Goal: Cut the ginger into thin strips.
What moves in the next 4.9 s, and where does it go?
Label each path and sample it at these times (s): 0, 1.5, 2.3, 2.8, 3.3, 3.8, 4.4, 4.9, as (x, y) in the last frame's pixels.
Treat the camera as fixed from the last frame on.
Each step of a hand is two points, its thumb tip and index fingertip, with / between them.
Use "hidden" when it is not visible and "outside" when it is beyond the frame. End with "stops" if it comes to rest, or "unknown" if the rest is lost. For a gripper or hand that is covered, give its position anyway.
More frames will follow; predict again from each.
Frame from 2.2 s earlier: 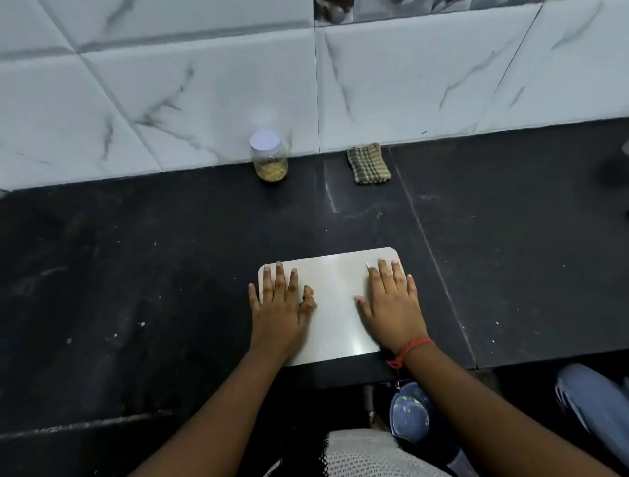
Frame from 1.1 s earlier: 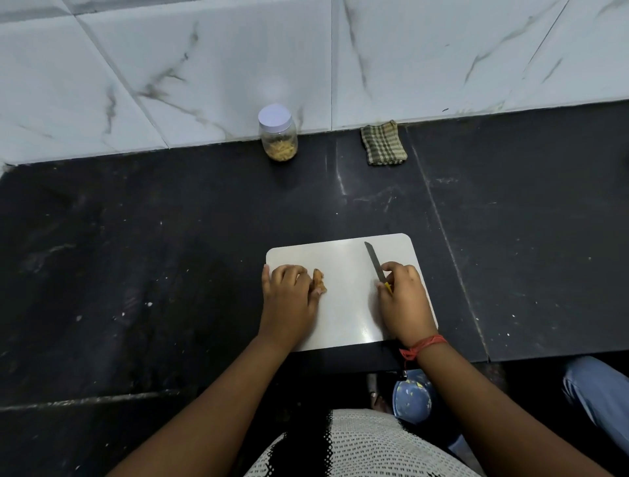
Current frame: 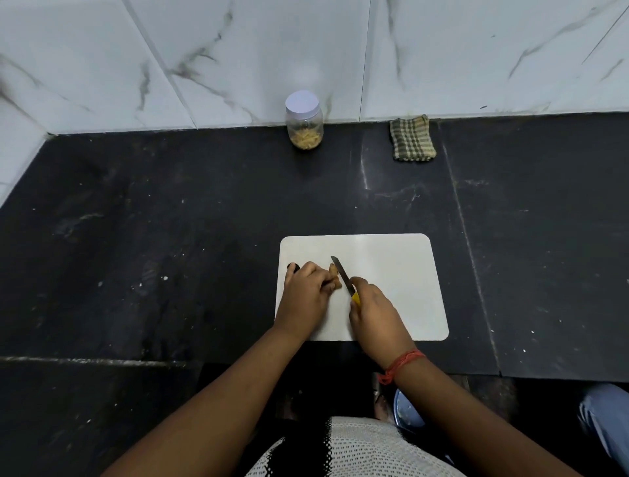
yellow-handled knife: (355, 294) (360, 305) (399, 305) (433, 304) (451, 299) (465, 303) (403, 292) (380, 314)
left hand: (334, 279)/(335, 277) (330, 283)/(331, 283) (339, 281)/(338, 284) (345, 281)/(342, 281) (412, 280)/(405, 281) (382, 265)/(387, 265) (342, 279)/(329, 283) (335, 284)/(329, 279)
right hand: (355, 301)/(349, 279) (373, 326)/(368, 318) (389, 304)/(387, 316) (419, 301)/(414, 312) (439, 295)/(432, 306) (451, 301)/(446, 310) (391, 291)/(385, 302) (371, 317)/(375, 325)

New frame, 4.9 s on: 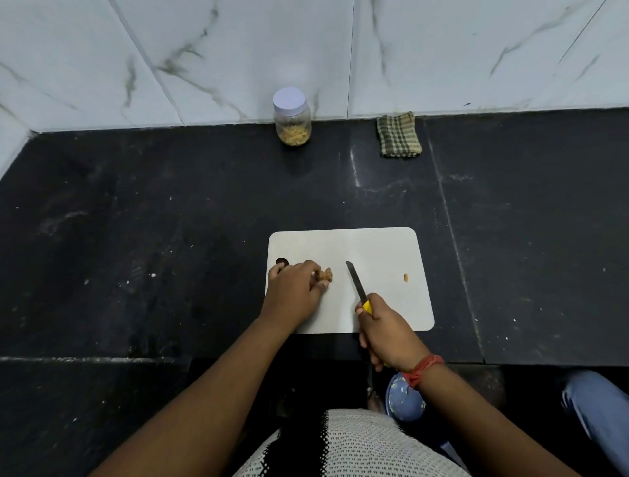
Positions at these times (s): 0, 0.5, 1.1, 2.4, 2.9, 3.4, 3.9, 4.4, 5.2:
yellow-handled knife: (367, 305) (356, 308) (351, 318) (377, 320) (394, 305) (443, 296) (440, 284) (385, 281) (367, 286)
small ginger trimming: hidden hidden hidden hidden (354, 281) (405, 277) (402, 282) stops
left hand: (323, 277)/(318, 273) (313, 268)/(312, 281) (313, 269)/(312, 282) (315, 270)/(316, 279) (350, 287)/(345, 283) (402, 271)/(396, 275) (381, 258)/(380, 262) (314, 285)/(321, 271) (331, 274)/(321, 259)
right hand: (358, 308)/(362, 316) (350, 312)/(353, 320) (354, 327)/(354, 329) (366, 321)/(375, 332) (383, 302)/(381, 316) (430, 292)/(423, 303) (429, 280)/(423, 290) (374, 279)/(371, 292) (359, 288)/(362, 296)

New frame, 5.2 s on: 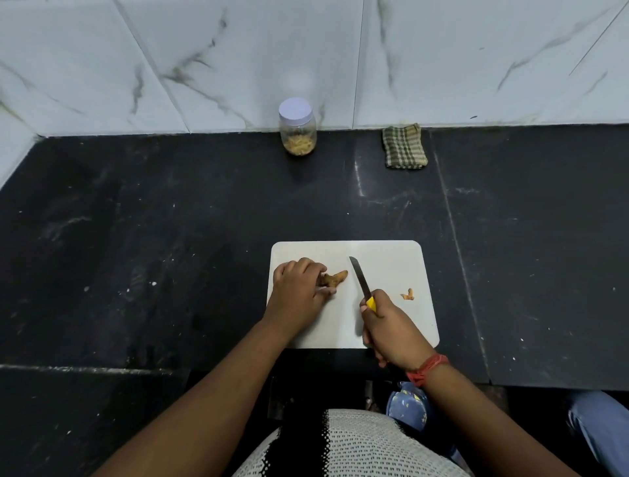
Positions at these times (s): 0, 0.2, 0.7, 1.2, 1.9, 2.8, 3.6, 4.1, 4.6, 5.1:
yellow-handled knife: (371, 302) (361, 304) (355, 307) (351, 306) (348, 302) (344, 297) (360, 322) (367, 339) (380, 308) (391, 304)
finger-shaped ginger piece: hidden hidden hidden hidden hidden (339, 277) (339, 277) (339, 277) (344, 286) (353, 284)
left hand: (334, 288)/(324, 272) (328, 285)/(323, 273) (331, 285)/(325, 277) (331, 290)/(323, 283) (330, 291)/(324, 285) (329, 290)/(324, 287) (329, 288)/(323, 286) (320, 284)/(316, 271) (333, 290)/(342, 284) (352, 298)/(343, 285)
right hand: (363, 304)/(366, 311) (356, 308)/(360, 311) (354, 312)/(357, 314) (352, 314)/(355, 316) (360, 323)/(353, 312) (359, 318)/(352, 306) (374, 342)/(368, 330) (357, 342)/(361, 355) (370, 307)/(374, 324) (380, 302)/(381, 314)

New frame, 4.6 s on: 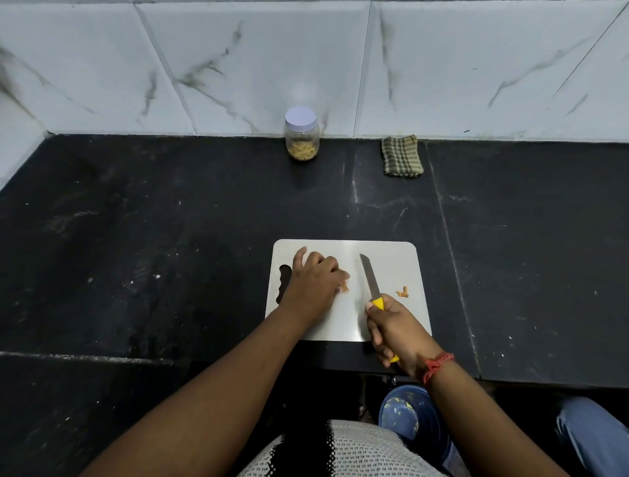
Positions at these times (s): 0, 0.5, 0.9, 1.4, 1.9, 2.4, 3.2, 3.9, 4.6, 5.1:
finger-shaped ginger piece: (342, 284) (351, 283) (347, 286) (352, 286) stops
left hand: (332, 287)/(341, 282) (351, 295)/(342, 283) (344, 294)/(336, 289) (351, 296)/(345, 274) (361, 293)/(348, 269) (360, 293)/(352, 275) stops
right hand: (368, 301)/(371, 317) (377, 297)/(378, 308) (378, 298)/(379, 309) (377, 305)/(379, 313) (379, 311)/(379, 315) (377, 314)/(374, 316) (379, 314)/(376, 314) (379, 314)/(376, 311) (382, 322)/(376, 306) (389, 342)/(386, 310)

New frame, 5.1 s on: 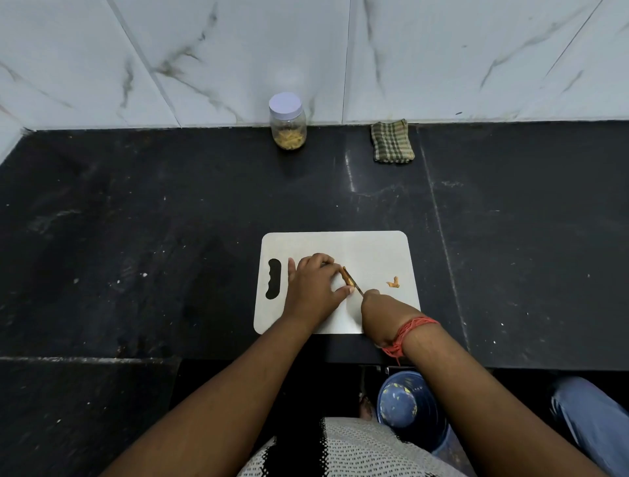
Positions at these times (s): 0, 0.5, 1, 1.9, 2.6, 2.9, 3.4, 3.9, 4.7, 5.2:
yellow-handled knife: (362, 293) (366, 295) (371, 305) (372, 317) (382, 313) (382, 301) (395, 283) (400, 282) (393, 293) (378, 300)
finger-shaped ginger piece: (347, 278) (348, 280) (348, 280) (351, 281) (359, 276) stops
left hand: (352, 284)/(342, 268) (352, 285)/(342, 271) (351, 284)/(342, 271) (338, 260)/(339, 266) (336, 262)/(322, 267) (331, 264)/(330, 256) (359, 283)/(361, 273) (356, 264)/(348, 269) (356, 280)/(351, 272) (346, 281)/(352, 276)
right hand: (379, 334)/(376, 301) (384, 331)/(377, 316) (388, 327)/(382, 313) (386, 344)/(380, 331) (372, 320)/(373, 323) (371, 307)/(376, 315) (382, 286)/(385, 295) (387, 284)/(392, 294) (384, 297)/(380, 301) (377, 307)/(376, 313)

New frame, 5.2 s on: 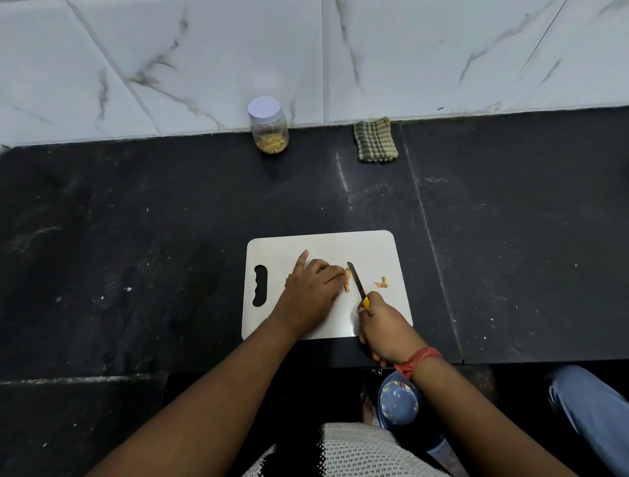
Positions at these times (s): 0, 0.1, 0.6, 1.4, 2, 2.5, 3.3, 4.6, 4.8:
yellow-handled knife: (366, 302) (365, 302) (364, 299) (358, 299) (363, 315) (374, 336) (362, 299) (372, 330) (381, 331)
left hand: (333, 285)/(339, 279) (328, 287)/(339, 281) (335, 296)/(342, 280) (334, 298)/(342, 281) (332, 298)/(341, 282) (333, 299)/(341, 281) stops
right hand: (365, 310)/(364, 315) (365, 310)/(363, 315) (364, 305)/(363, 312) (352, 318)/(354, 312) (375, 341)/(371, 329) (382, 355)/(379, 354) (368, 315)/(364, 313) (385, 356)/(380, 347) (379, 342)/(380, 348)

